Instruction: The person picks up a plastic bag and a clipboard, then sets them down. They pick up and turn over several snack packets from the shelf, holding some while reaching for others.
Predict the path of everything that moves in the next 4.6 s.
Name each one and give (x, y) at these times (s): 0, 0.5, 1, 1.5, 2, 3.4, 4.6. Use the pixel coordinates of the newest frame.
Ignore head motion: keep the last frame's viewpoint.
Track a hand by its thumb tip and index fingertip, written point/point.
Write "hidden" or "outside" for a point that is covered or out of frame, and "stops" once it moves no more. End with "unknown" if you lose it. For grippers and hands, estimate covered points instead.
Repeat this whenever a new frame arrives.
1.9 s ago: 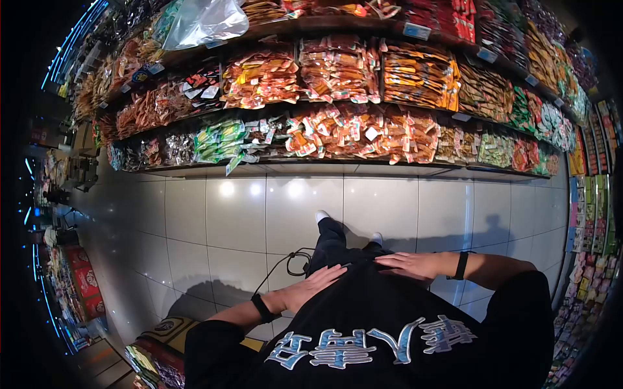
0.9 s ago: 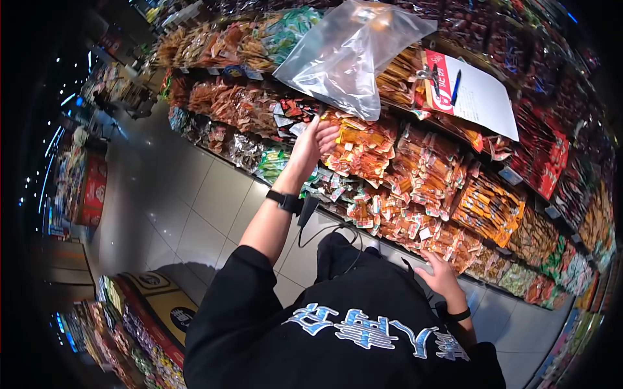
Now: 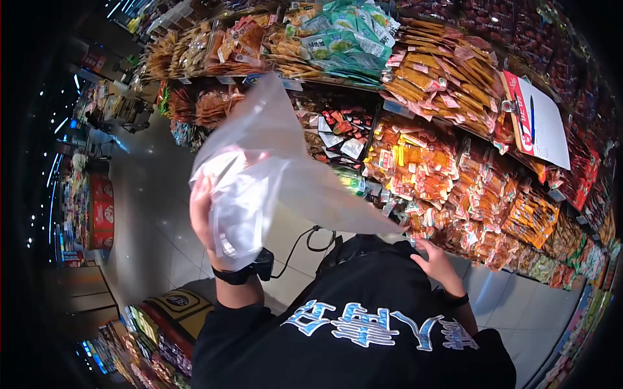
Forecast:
clear plastic bag: (268, 175) (278, 97) (332, 129) (331, 142) (331, 148) (224, 98) (176, 139)
red clipboard with white paper and pen: (535, 122) (535, 122) (535, 122) (536, 124) (539, 120) (452, 207) (329, 123)
left hand: (199, 187)/(225, 148) (218, 92)/(251, 69) (294, 123)/(311, 125) (287, 143)/(310, 148) (288, 152)/(315, 157) (203, 92)/(216, 84) (155, 150)/(167, 137)
right hand: (414, 257)/(419, 241) (413, 254)/(421, 240) (473, 219)/(473, 212) (543, 155)/(533, 154) (540, 137)/(537, 133) (428, 248)/(437, 233) (298, 138)/(302, 135)

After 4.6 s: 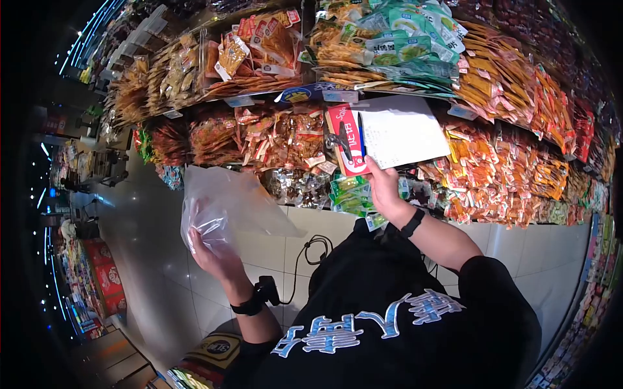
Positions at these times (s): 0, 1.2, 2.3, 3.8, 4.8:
clear plastic bag: (229, 206) (243, 207) (246, 159) (288, 139) (288, 139)
left hand: (192, 228)/(198, 202) (198, 219)/(205, 191) (216, 165)/(229, 146) (383, 222)/(378, 215) (502, 217)/(502, 212)
right hand: (368, 159)/(367, 155) (368, 161)/(362, 173) (447, 192)/(439, 195) (531, 233)/(526, 234) (575, 155)/(577, 147)

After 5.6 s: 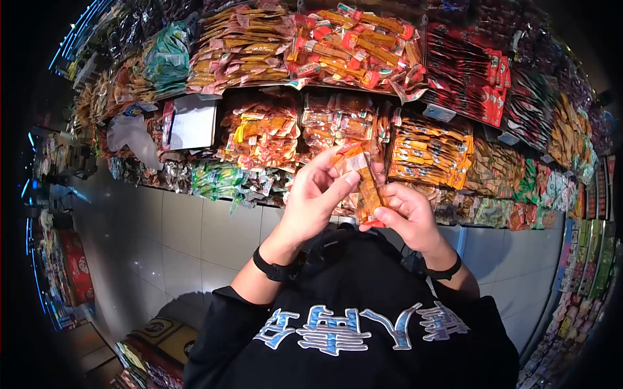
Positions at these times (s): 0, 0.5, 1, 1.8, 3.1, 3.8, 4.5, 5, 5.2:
orange snack packet with red ends: (365, 187) (351, 194) (276, 175) (195, 171) (262, 172) (332, 252) (291, 274) (217, 216) (205, 201)
orange snack packet with red ends: hidden hidden hidden hidden (285, 193) (363, 263) (331, 297) (241, 245) (217, 228)
left hand: (355, 175)/(365, 152) (342, 185)/(334, 133) (253, 162)/(261, 112) (188, 151)/(198, 136) (257, 151)/(270, 128) (349, 242)/(349, 205) (302, 263)/(310, 225) (220, 207)/(233, 172) (206, 186)/(221, 162)
right hand: (379, 211)/(371, 199) (363, 245)/(356, 212) (292, 230)/(293, 190) (314, 54)/(318, 42) (288, 215)/(282, 163) (371, 262)/(384, 211) (343, 251)/(317, 248) (256, 209)/(251, 217) (233, 195)/(231, 208)

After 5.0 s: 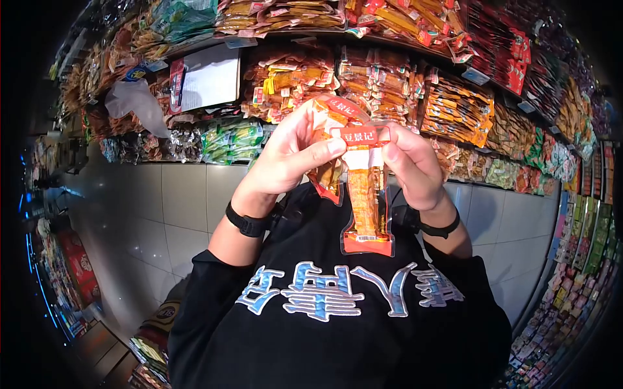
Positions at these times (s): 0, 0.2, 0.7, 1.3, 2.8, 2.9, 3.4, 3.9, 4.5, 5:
orange snack packet with red ends: (328, 158) (295, 142) hidden hidden hidden hidden hidden hidden hidden hidden
orange snack packet with red ends: (364, 190) (321, 173) (270, 123) (248, 117) hidden hidden hidden hidden hidden hidden
orange snack packet with red ends: hidden hidden hidden (395, 14) (311, 110) (324, 108) (388, 121) (387, 127) (353, 113) (374, 89)
orange snack packet with red ends: hidden hidden hidden hidden hidden hidden hidden hidden (459, 2) (439, 47)
left hand: (341, 143)/(346, 104) (303, 122)/(315, 95) (254, 96)/(285, 81) (257, 94)/(264, 94) (305, 79)/(337, 99) (318, 79)/(348, 97) (401, 114)/(399, 106) (400, 123)/(400, 109) (372, 108)/(366, 97) (393, 79)/(392, 69)
right hand: (387, 145)/(368, 157) (351, 131)/(340, 147) (299, 101)/(297, 116) (400, 16)/(407, 10) (345, 100)/(353, 91) (358, 94)/(371, 83) (441, 83)/(435, 76) (446, 28)/(449, 17) (456, 14)/(453, 14) (445, 73)/(431, 55)

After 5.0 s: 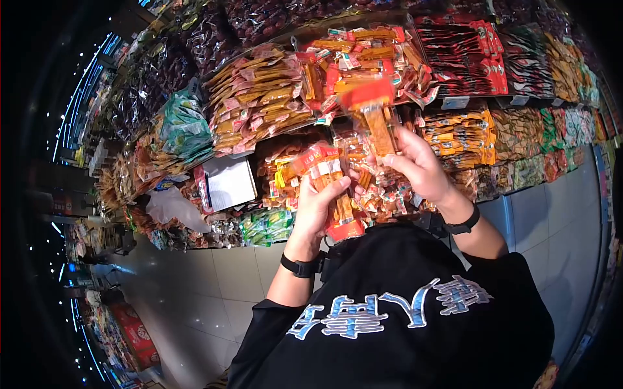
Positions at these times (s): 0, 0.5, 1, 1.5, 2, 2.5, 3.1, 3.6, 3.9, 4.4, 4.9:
orange snack packet with red ends: (334, 193) (354, 194) (357, 196) hidden hidden hidden hidden hidden hidden hidden hidden
orange snack packet with red ends: (378, 126) (390, 182) (384, 185) (369, 201) (360, 204) (379, 200) (432, 211) (487, 234) (490, 234) (465, 211) (487, 69)
left hand: (347, 178)/(347, 165) (375, 187)/(367, 162) (369, 181)/(363, 162) (348, 181)/(363, 165) (343, 201)/(362, 168) (340, 203)/(376, 166) (356, 209)/(395, 166) (385, 228)/(417, 177) (412, 221)/(423, 172) (416, 195)/(407, 171) (425, 210)/(417, 190)
right hand: (390, 152)/(373, 139) (402, 161)/(376, 153) (391, 167)/(369, 133) (371, 194)/(360, 149) (363, 208)/(364, 147) (369, 213)/(375, 146) (397, 207)/(395, 158) (433, 222)/(439, 193) (435, 219)/(439, 161) (431, 221)/(425, 162) (478, 81)/(476, 48)

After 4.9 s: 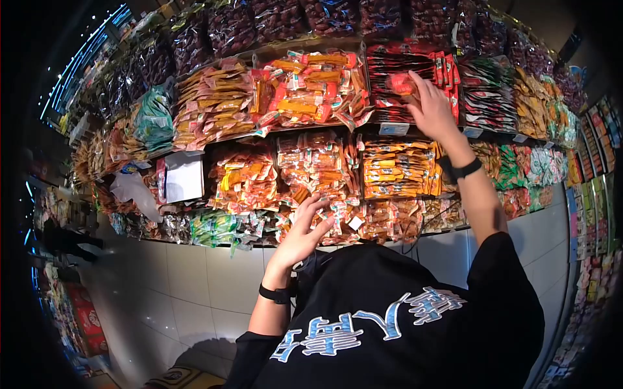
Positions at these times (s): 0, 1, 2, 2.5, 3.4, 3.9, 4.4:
orange snack packet with red ends: (409, 90) (412, 111) (329, 91) (329, 91) hidden hidden hidden
orange snack packet with red ends: hidden hidden (290, 102) (219, 200) (179, 200) (212, 209) (202, 210)
orange snack packet with teal label: hidden hidden hidden hidden (268, 112) (205, 200) (231, 213)
left hand: (331, 223)/(329, 204) (325, 231)/(326, 218) (238, 220)/(244, 210) (216, 200)/(240, 200) (173, 204)/(197, 191) (206, 226)/(216, 212) (194, 221)/(202, 203)
right hand: (412, 106)/(412, 73) (401, 127)/(418, 98) (302, 105)/(306, 101) (228, 176)/(232, 171) (286, 117)/(290, 110) (205, 171)/(204, 167) (240, 192)/(239, 189)

